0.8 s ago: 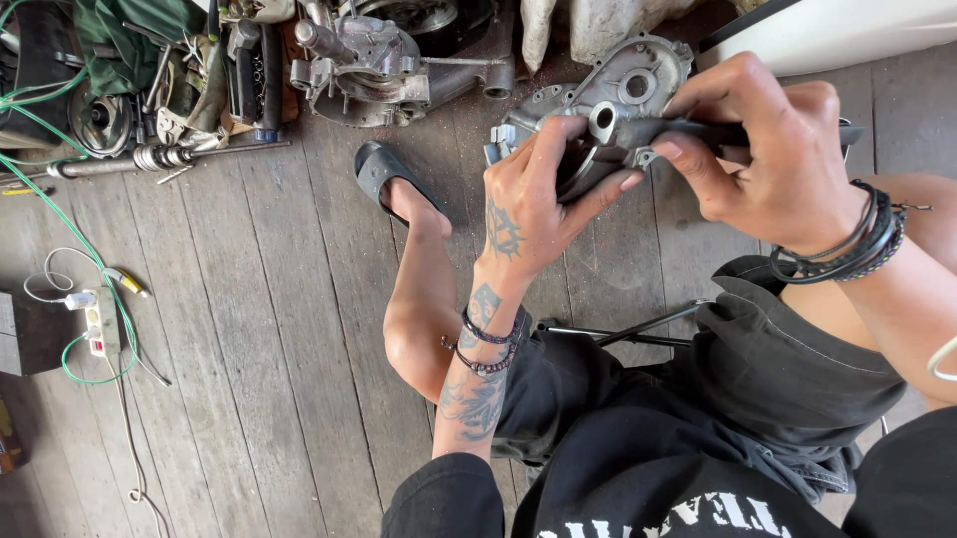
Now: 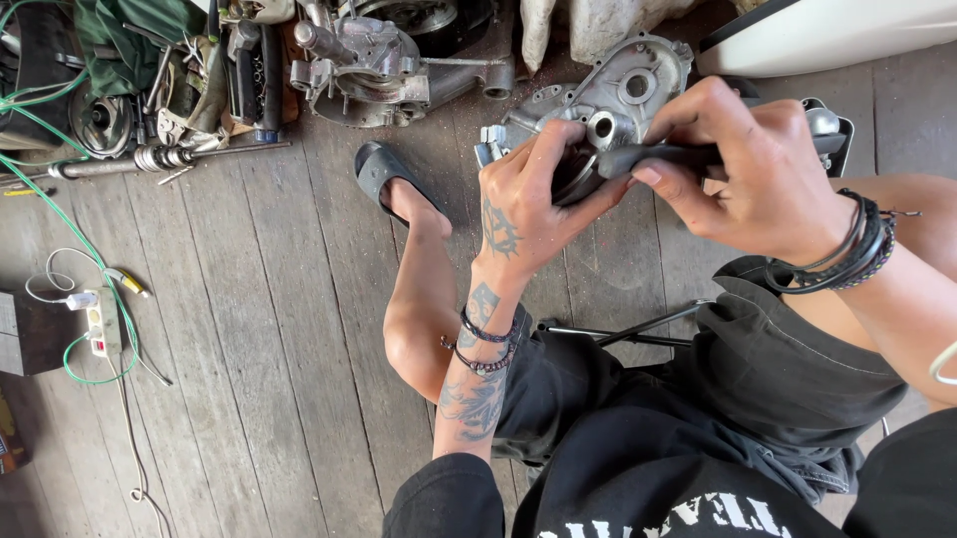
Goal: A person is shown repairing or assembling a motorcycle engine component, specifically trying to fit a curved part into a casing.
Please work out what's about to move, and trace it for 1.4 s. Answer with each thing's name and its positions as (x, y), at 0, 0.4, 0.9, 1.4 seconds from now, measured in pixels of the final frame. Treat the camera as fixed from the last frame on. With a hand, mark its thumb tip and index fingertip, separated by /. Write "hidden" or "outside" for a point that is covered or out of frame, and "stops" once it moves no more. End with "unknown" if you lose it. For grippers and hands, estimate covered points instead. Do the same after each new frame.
right hand: (642, 161)/(666, 124) (641, 172)/(656, 132) (639, 160)/(665, 124) (639, 162)/(663, 102)

